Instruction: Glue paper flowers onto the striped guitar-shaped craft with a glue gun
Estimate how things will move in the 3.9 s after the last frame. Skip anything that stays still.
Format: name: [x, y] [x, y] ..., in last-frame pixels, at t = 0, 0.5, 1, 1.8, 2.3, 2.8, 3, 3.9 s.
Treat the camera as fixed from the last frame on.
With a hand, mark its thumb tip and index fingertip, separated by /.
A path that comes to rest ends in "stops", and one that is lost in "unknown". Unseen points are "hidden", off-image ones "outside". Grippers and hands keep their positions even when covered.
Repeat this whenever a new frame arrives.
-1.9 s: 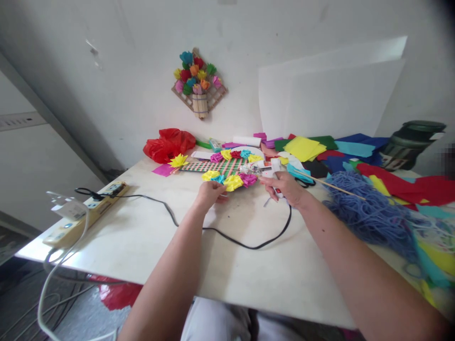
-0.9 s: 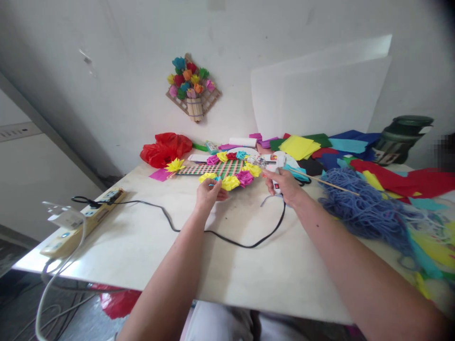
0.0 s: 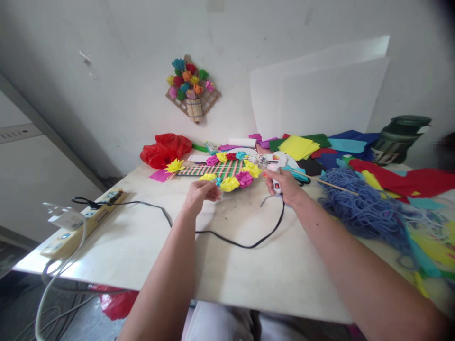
white hot glue gun: [272, 165] [272, 164] [272, 165] [272, 166] [266, 173] [259, 179] [257, 179] [251, 181]
left hand: [219, 181]/[218, 189] [212, 178]/[216, 182] [224, 200]/[226, 197] [225, 189]/[222, 187] [224, 191]/[223, 189] stops
right hand: [264, 170]/[266, 176] [265, 169]/[267, 175] [266, 169]/[267, 175] [264, 170]/[265, 176] [264, 183]/[264, 188] [258, 189]/[263, 195] [257, 190]/[261, 195] [249, 193]/[260, 198]

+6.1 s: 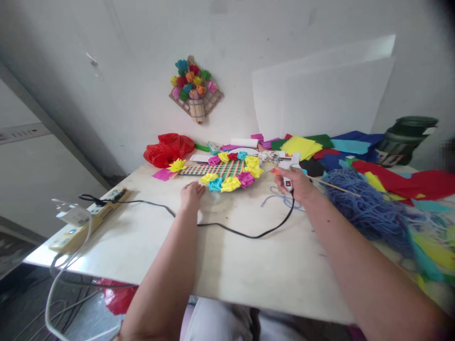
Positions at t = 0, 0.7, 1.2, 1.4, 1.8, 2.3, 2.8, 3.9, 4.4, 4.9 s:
striped guitar-shaped craft with paper flowers: [218, 170] [219, 169] [215, 166] [210, 161] [206, 159] [203, 158] [203, 158] [207, 164] [198, 162] [189, 157]
white hot glue gun: [284, 163] [282, 162] [286, 163] [291, 160] [289, 163] [283, 162] [275, 170] [287, 164] [271, 173] [246, 187]
left hand: [199, 182]/[197, 181] [199, 167]/[204, 170] [195, 171]/[196, 170] [189, 171]/[191, 171] [185, 171]/[187, 171] [183, 172]/[185, 171] [181, 172]/[183, 171] [186, 171]/[188, 171] [180, 174]/[181, 173] [170, 171]/[176, 168]
right hand: [276, 168]/[276, 174] [275, 168]/[274, 175] [282, 166]/[277, 172] [287, 164]/[282, 169] [282, 166]/[280, 171] [273, 171]/[279, 179] [269, 177]/[274, 179] [279, 171]/[282, 170] [269, 180]/[273, 176] [257, 195]/[250, 181]

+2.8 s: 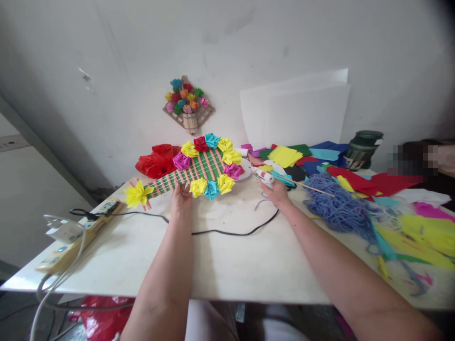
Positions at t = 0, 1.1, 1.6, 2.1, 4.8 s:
striped guitar-shaped craft with paper flowers: [198, 169] [203, 174] [194, 172] [185, 168] [226, 174]
white hot glue gun: [264, 177] [274, 171] [261, 180] [240, 194] [163, 198]
left hand: [177, 182]/[180, 181] [182, 181]/[184, 181] [176, 184]/[178, 183] [167, 181]/[172, 178] [207, 171]/[208, 171]
right hand: [259, 184]/[264, 185] [268, 178]/[270, 177] [260, 186]/[263, 182] [250, 200]/[243, 188] unknown

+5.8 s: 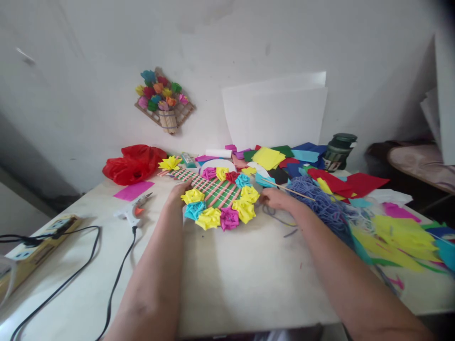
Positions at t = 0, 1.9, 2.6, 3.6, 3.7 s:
striped guitar-shaped craft with paper flowers: [212, 190] [205, 165] stops
left hand: [193, 179]/[195, 178] [211, 173]/[204, 169] [275, 212]/[273, 193] [311, 224]/[305, 197] [310, 223]/[304, 198]
right hand: [267, 202]/[261, 203] [246, 197]/[241, 186] [289, 177]/[293, 169] [295, 184]/[296, 183] [296, 181]/[297, 182]

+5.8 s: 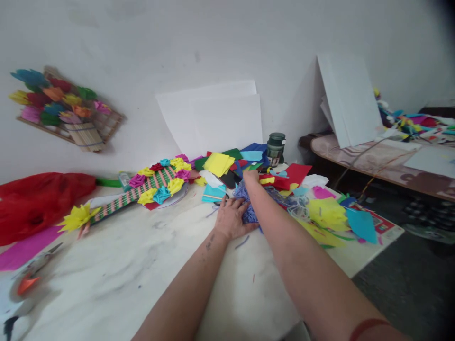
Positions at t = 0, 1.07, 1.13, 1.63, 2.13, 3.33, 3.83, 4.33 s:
pile of blue yarn: [249, 207] [264, 204] [265, 203] [243, 207] [261, 202] [252, 208] stops
right hand: [241, 174]/[246, 171] [225, 187]/[236, 178] [224, 187]/[236, 178] [223, 170]/[227, 175] [206, 172]/[219, 169] [233, 187]/[230, 183] [247, 183]/[250, 181] [249, 167]/[249, 168]

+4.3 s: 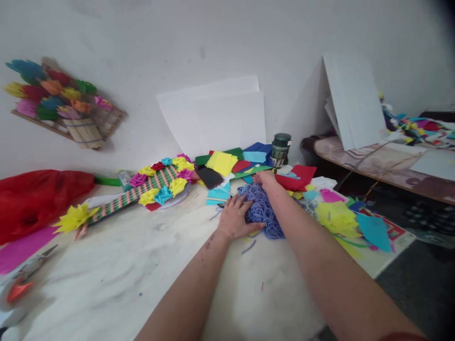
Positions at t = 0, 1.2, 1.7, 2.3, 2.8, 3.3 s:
thin wooden skewer: [218, 199] [218, 199] [244, 202] [233, 204] stops
left hand: [264, 227]/[253, 201] [259, 213]/[253, 203] [242, 194]/[241, 199] [239, 177]/[239, 166] [235, 167]/[233, 169] [240, 165]/[237, 163]
right hand: [254, 168]/[254, 169] [245, 158]/[243, 159] unknown

